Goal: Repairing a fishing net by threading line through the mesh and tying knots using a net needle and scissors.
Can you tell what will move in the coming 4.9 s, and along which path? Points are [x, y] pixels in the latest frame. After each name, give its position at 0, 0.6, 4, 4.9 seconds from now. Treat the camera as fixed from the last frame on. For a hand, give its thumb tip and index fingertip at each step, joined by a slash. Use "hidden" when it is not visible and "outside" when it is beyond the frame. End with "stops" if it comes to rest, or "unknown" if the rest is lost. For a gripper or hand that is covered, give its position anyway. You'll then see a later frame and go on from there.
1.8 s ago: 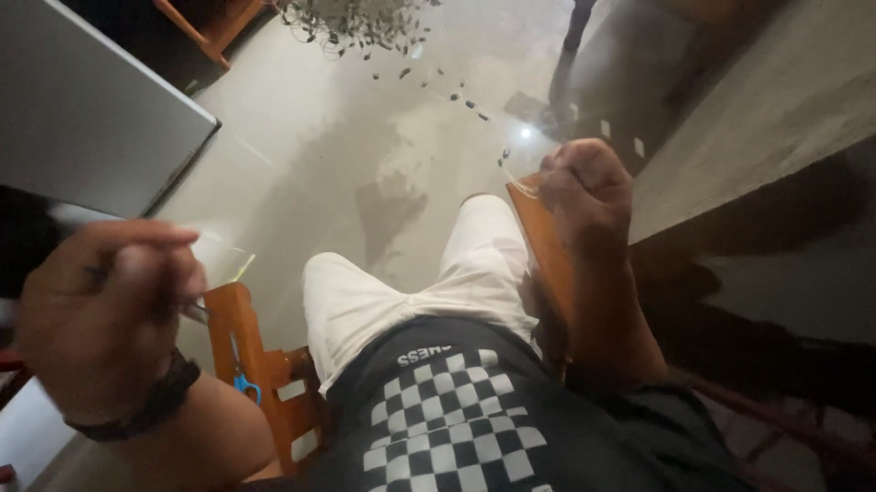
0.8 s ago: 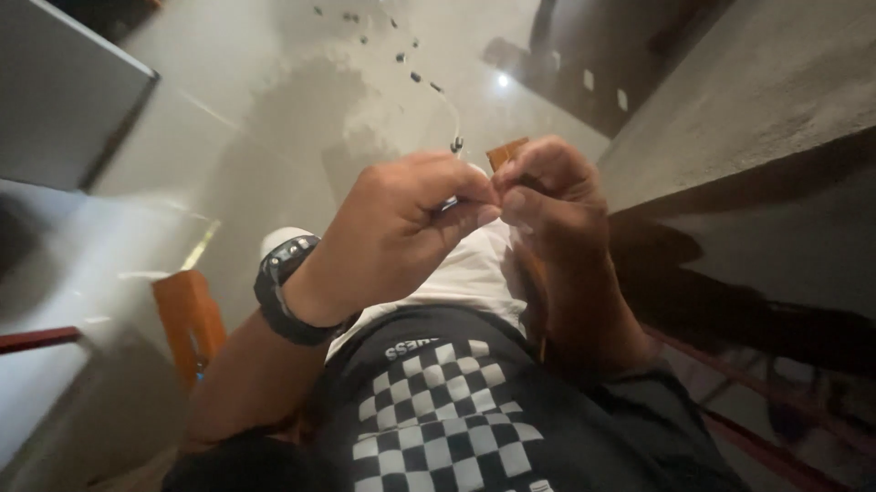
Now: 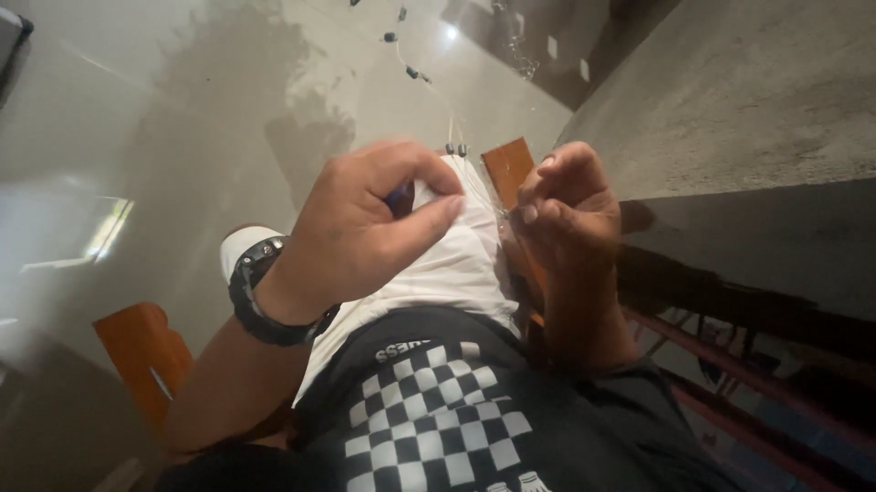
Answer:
blue net needle: [398, 198] [451, 216] hidden hidden
fishing net with weighted line: [438, 98] [441, 101] [434, 11] [481, 35]
left hand: [447, 204]/[453, 196] [512, 228]/[516, 220] [488, 413]/[482, 426] [510, 427]/[506, 441]
right hand: [541, 209]/[550, 179] [536, 212]/[550, 180] [530, 121]/[534, 121] [612, 107]/[614, 104]

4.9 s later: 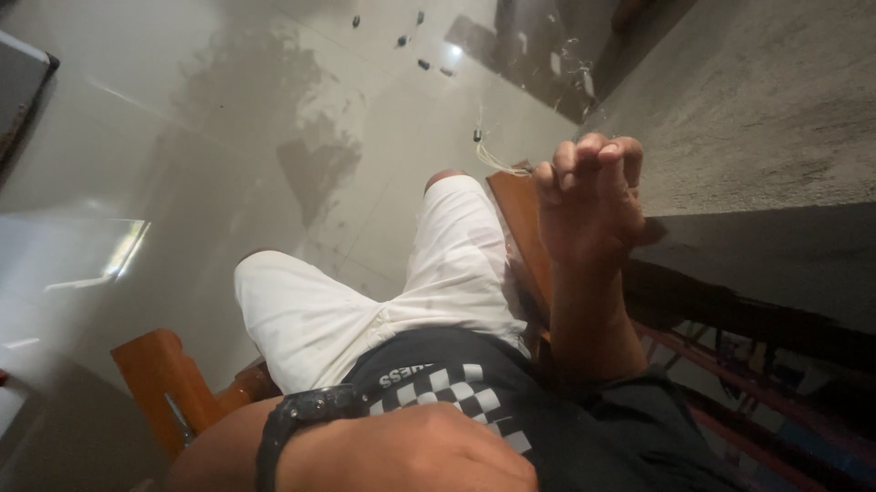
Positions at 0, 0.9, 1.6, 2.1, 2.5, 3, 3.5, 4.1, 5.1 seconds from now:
blue net needle: hidden hidden [397, 222] [422, 220] [411, 203] [392, 193] [387, 219] [395, 229] [434, 233]
fishing net with weighted line: [472, 98] [435, 105] [421, 114] [425, 110] [435, 108] [441, 112] [439, 115] [433, 120] [451, 119]
left hand: outside outside [457, 198]/[456, 200] [434, 177]/[429, 192] [463, 188]/[470, 189] [458, 183]/[460, 197] [438, 165]/[456, 164] [441, 167]/[471, 161] [478, 182]/[505, 183]
right hand: [604, 163]/[605, 163] [590, 177]/[578, 170] [511, 186]/[500, 152] [495, 192]/[487, 159] [491, 199]/[481, 169] [492, 199]/[484, 163] [495, 188]/[483, 152] [501, 192]/[488, 158] [505, 190]/[483, 170]

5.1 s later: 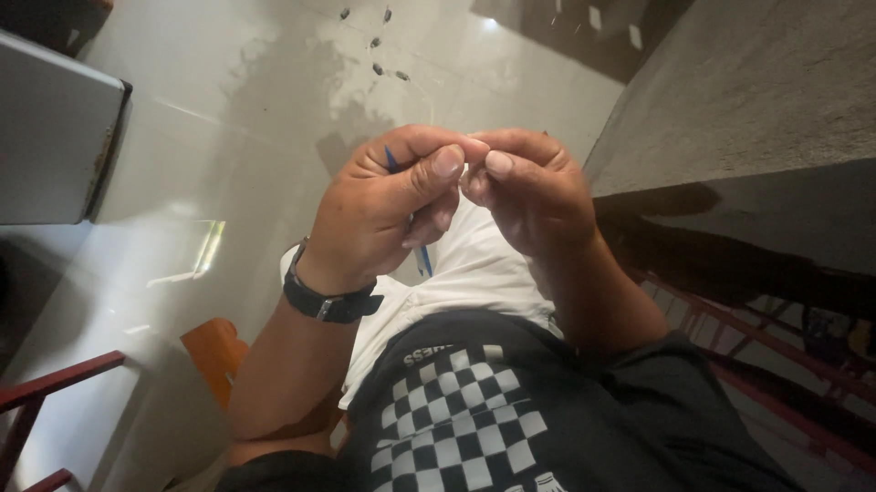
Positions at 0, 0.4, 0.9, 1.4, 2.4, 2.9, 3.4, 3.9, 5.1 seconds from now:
blue net needle: [409, 213] [413, 217] [396, 218] [378, 208] [392, 229] [400, 241] [419, 219] [394, 216] [384, 236]
fishing net with weighted line: [422, 93] [425, 90] [435, 92] [437, 99] [434, 98] [420, 100] [424, 96] [420, 104] [360, 127]
left hand: [449, 157]/[480, 156] [458, 160]/[488, 162] [434, 171]/[467, 169] [452, 192]/[452, 171] [492, 183]/[490, 185] [437, 180]/[442, 185] [474, 193]/[477, 193] [461, 202]/[470, 208] [412, 211]/[424, 217]
right hand: [494, 162]/[468, 144] [478, 186]/[465, 157] [497, 163]/[490, 173] [522, 153]/[515, 165] [525, 169]/[517, 174] [528, 171]/[487, 141] [506, 189]/[475, 154] [478, 218]/[479, 192] [435, 245]/[436, 242]

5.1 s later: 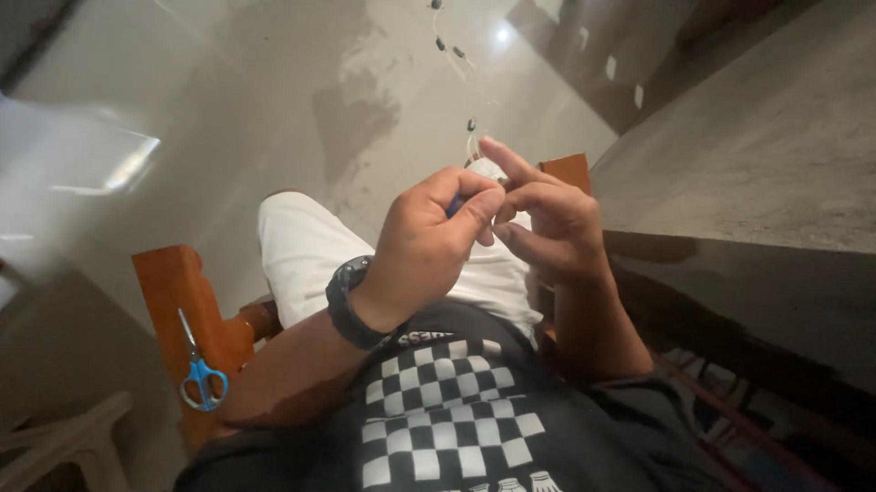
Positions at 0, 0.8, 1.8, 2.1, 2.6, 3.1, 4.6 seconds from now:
blue net needle: [454, 206] hidden hidden hidden [660, 193] hidden hidden
fishing net with weighted line: [467, 89] [470, 87] [603, 38] [507, 15] [531, 8] [553, 63] [573, 96]
left hand: [496, 190]/[500, 199] [494, 208]/[500, 209] [641, 96]/[653, 97] [651, 130]/[636, 144] [642, 197]/[682, 151] [635, 236]/[694, 235] [551, 217]/[566, 203]
right hand: [495, 230]/[500, 227] [511, 188]/[511, 182] [602, 163]/[611, 158] [614, 178]/[625, 175] [634, 175]/[647, 165] [649, 182]/[663, 148] [638, 188]/[657, 189]

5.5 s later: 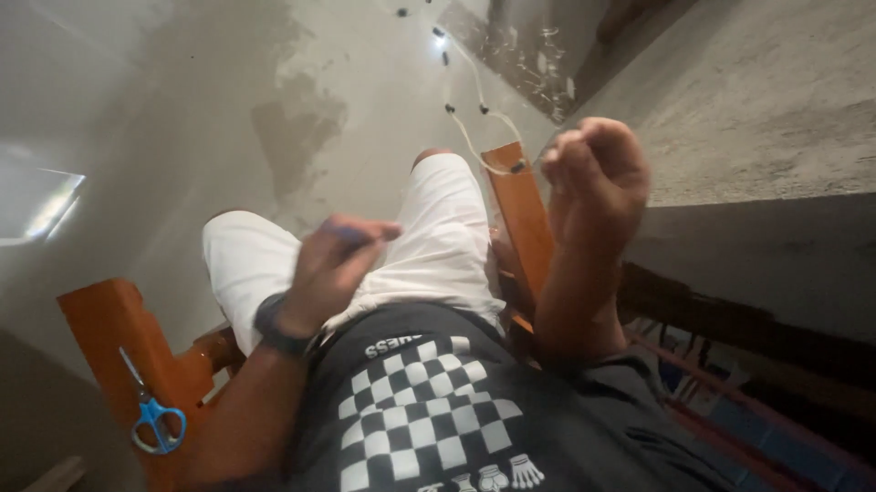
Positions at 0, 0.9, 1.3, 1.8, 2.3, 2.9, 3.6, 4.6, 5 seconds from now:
blue net needle: [349, 235] hidden hidden [521, 124] [574, 140] [440, 238] [359, 298] [286, 173] [525, 29]
fishing net with weighted line: [472, 89] [457, 73] [451, 3] outside [430, 99] [396, 71] [438, 71] [460, 65] outside
left hand: [384, 240]/[387, 229] [468, 245]/[444, 238] [497, 130]/[474, 123] [502, 106]/[504, 111] [629, 140]/[618, 141] [421, 274]/[406, 261] [363, 259]/[356, 257] [289, 185]/[296, 142] [549, 88]/[544, 112]
right hand: [575, 144]/[588, 137] [535, 138]/[538, 135] [443, 159]/[464, 163] [427, 135]/[431, 136] [454, 123]/[440, 122] [479, 117]/[477, 118] [518, 162]/[521, 155] [550, 152]/[546, 153] [563, 183]/[568, 178]

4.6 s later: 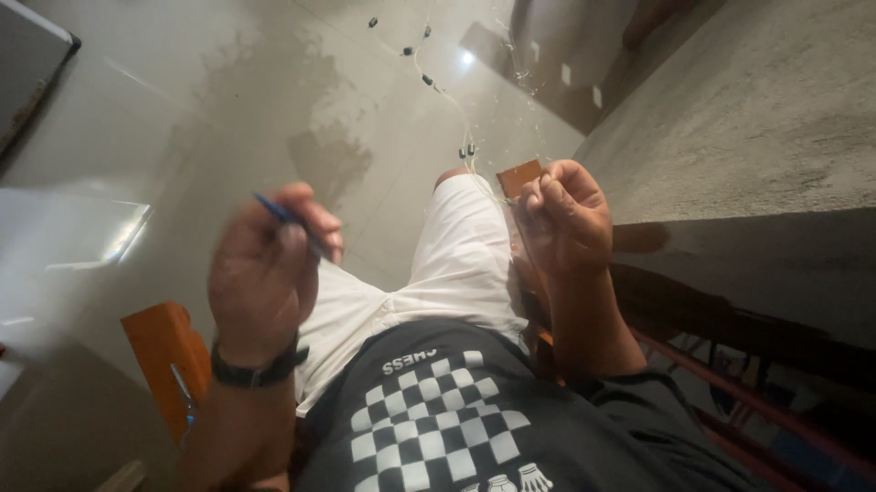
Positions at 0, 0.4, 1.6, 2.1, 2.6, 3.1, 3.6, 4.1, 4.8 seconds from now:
blue net needle: [294, 224] [498, 88] [539, 60] [537, 147] [541, 123] [555, 126] [557, 140] [546, 136] [515, 256]
fishing net with weighted line: [457, 109] [377, 35] [431, 64] [433, 73] [471, 93] [484, 107] [488, 132] [485, 128] [475, 122]
left hand: [298, 235]/[303, 196] [527, 138]/[522, 161] [617, 215]/[586, 163] [554, 156]/[551, 176] [625, 213]/[566, 205] [534, 248]/[529, 242] [512, 241]/[525, 228] [534, 231]/[544, 215] [495, 331]/[501, 336]
right hand: [549, 185]/[545, 186] [563, 215]/[568, 210] [565, 210]/[568, 204] [556, 200]/[554, 201] [569, 192]/[568, 191] [560, 177]/[566, 171] [555, 189]/[562, 180] [553, 202]/[554, 194] [533, 199]/[535, 191]

